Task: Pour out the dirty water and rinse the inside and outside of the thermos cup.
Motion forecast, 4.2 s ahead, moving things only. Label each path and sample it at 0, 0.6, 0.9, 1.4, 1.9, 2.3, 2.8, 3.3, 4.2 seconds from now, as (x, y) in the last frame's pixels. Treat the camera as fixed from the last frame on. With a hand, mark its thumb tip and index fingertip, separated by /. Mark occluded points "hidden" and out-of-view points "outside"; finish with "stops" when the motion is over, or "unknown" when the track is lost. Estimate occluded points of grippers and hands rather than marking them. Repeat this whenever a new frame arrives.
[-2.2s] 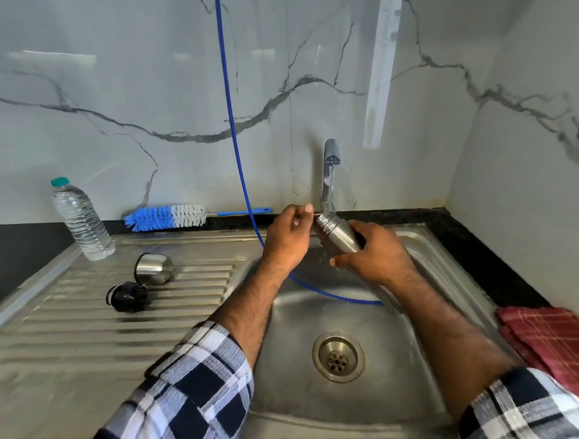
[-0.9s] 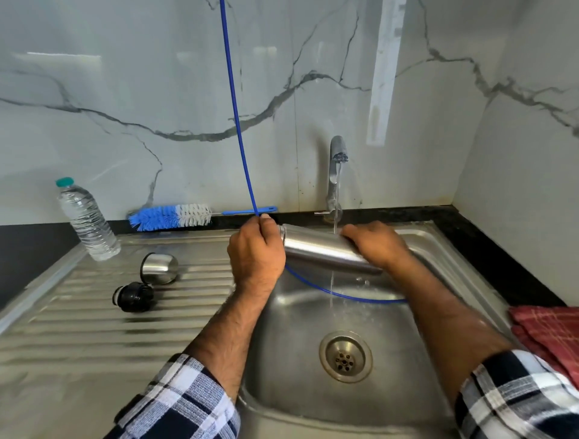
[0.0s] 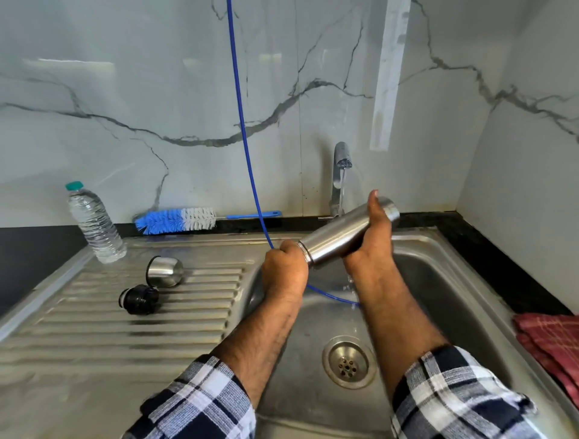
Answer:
stainless steel thermos body: (344, 233) (345, 238) (325, 234) (313, 219) (329, 244) (317, 246) (334, 253) (314, 236) (324, 229)
left hand: (282, 237)/(294, 253) (282, 220)/(285, 235) (268, 246)/(281, 250) (256, 226)/(265, 237) (279, 218)/(287, 236) (267, 227)/(271, 241) (268, 220)/(274, 237) (257, 233)/(267, 244) (264, 234)/(271, 245)
right hand: (363, 191)/(355, 211) (380, 212)/(380, 224) (363, 204)/(359, 192) (326, 212)/(341, 182) (339, 280)/(328, 245) (319, 268)/(311, 239) (336, 284)/(327, 257) (334, 242)/(325, 211) (360, 184)/(356, 200)

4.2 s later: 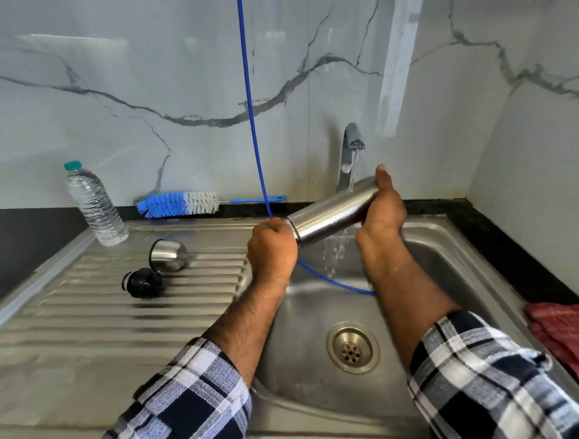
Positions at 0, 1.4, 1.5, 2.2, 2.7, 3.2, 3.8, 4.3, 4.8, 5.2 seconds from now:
stainless steel thermos body: (333, 215) (332, 255) (334, 255) (327, 248) (328, 244) (333, 249) (343, 248) (346, 227) (345, 243) (344, 245)
left hand: (270, 219)/(278, 231) (342, 303)/(329, 269) (342, 301)/(324, 267) (339, 287)/(323, 254) (339, 285)/(322, 247) (342, 290)/(327, 252) (361, 281)/(334, 247) (320, 237)/(300, 226) (355, 294)/(336, 265) (354, 296)/(335, 262)
right hand: (371, 168)/(366, 185) (343, 208)/(329, 202) (338, 206)/(334, 203) (330, 199)/(328, 194) (345, 192)/(333, 192) (348, 196)/(345, 198) (344, 185)/(360, 193) (394, 200)/(396, 205) (364, 199)/(366, 190) (362, 199)/(365, 191)

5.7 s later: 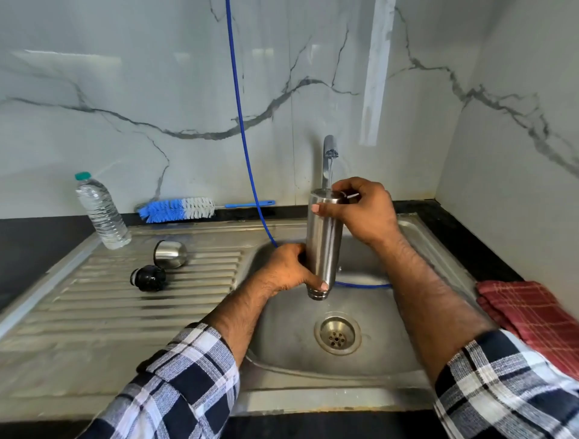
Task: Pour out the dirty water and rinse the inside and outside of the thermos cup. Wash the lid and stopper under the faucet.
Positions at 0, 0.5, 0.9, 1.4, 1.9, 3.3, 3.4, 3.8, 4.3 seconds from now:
stainless steel thermos body: (324, 243) (298, 203) (290, 199) (277, 206) (217, 216) (33, 259) (33, 259) (27, 260) (46, 277)
left hand: (325, 291)/(317, 262) (306, 259)/(294, 231) (298, 255)/(287, 226) (282, 270)/(272, 239) (222, 280)/(210, 248) (53, 309)/(36, 286) (53, 308)/(36, 285) (40, 294)/(7, 264) (97, 292)/(78, 297)
right hand: (314, 204)/(334, 188) (279, 155)/(305, 134) (268, 151)/(294, 130) (254, 155)/(284, 141) (176, 171)/(213, 129) outside outside outside (131, 265)/(129, 254)

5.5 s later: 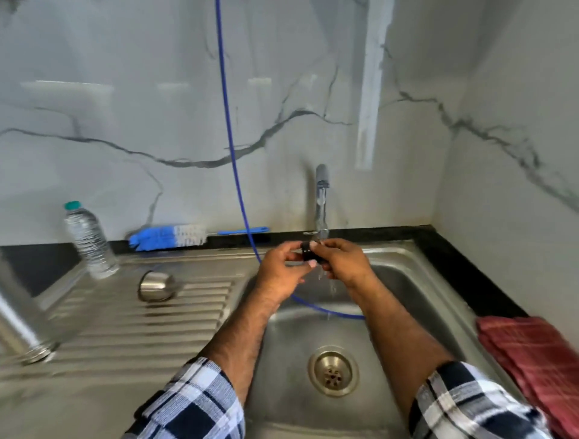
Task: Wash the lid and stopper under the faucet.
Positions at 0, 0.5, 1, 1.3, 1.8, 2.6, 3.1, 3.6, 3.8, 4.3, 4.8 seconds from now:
black thermos stopper: (311, 253) (308, 258) (308, 259) (304, 259) (315, 259) (305, 256) (304, 255) (308, 255) (309, 253) (312, 258) (318, 266)
left hand: (313, 265)/(307, 246) (306, 265)/(304, 248) (306, 265)/(304, 248) (305, 266)/(300, 244) (313, 263)/(308, 249) (300, 258)/(301, 254) (298, 257)/(297, 254) (299, 255)/(298, 255) (299, 258)/(304, 256) (300, 262)/(306, 251) (306, 272)/(307, 265)
right hand: (313, 243)/(315, 250) (317, 239)/(317, 260) (316, 243)/(315, 252) (317, 256)/(312, 254) (325, 248)/(323, 254) (315, 254)/(314, 248) (313, 253)/(312, 248) (320, 259)/(315, 254) (317, 245)/(318, 249) (317, 244)/(321, 256) (323, 252)/(322, 256)

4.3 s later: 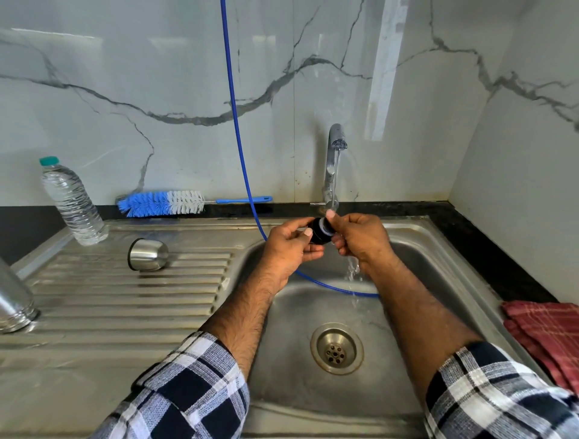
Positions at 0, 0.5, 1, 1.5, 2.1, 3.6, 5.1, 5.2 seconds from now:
black thermos stopper: (321, 230) (327, 239) (330, 242) (330, 243) (330, 237) (323, 234) (319, 233) (327, 233)
left hand: (309, 233)/(315, 222) (314, 245)/(315, 238) (316, 247)/(318, 239) (314, 247)/(314, 238) (322, 236)/(319, 228) (316, 218)/(321, 237) (314, 220)/(321, 236) (320, 220)/(322, 236)
right hand: (329, 214)/(332, 228) (335, 223)/(333, 229) (334, 225)/(337, 227) (340, 247)/(337, 231) (338, 219)/(339, 226) (331, 203)/(326, 227) (331, 208)/(324, 221) (337, 208)/(327, 228)

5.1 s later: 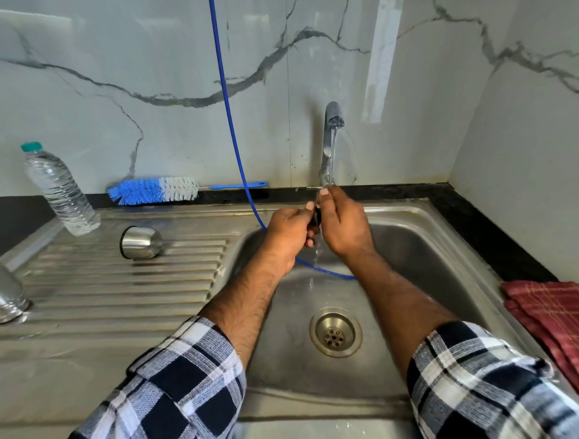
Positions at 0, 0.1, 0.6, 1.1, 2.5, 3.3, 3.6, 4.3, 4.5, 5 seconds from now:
black thermos stopper: (316, 216) (325, 217) (315, 212) (320, 212) (320, 207) (322, 215) (319, 219) (311, 219) (312, 218) (327, 220)
left hand: (310, 204)/(318, 220) (317, 204)/(319, 220) (307, 204)/(316, 217) (302, 202)/(308, 218) (304, 205)/(314, 214) (315, 230)/(323, 218) (330, 231)/(323, 223) (324, 230)/(316, 213) (324, 229)/(317, 212) (334, 229)/(323, 213)
right hand: (328, 190)/(321, 205) (334, 190)/(324, 212) (324, 192)/(322, 208) (332, 184)/(318, 212) (330, 195)/(327, 198) (334, 200)/(333, 209) (320, 204)/(327, 208) (320, 206)/(322, 220) (324, 202)/(328, 222) (333, 198)/(337, 211)

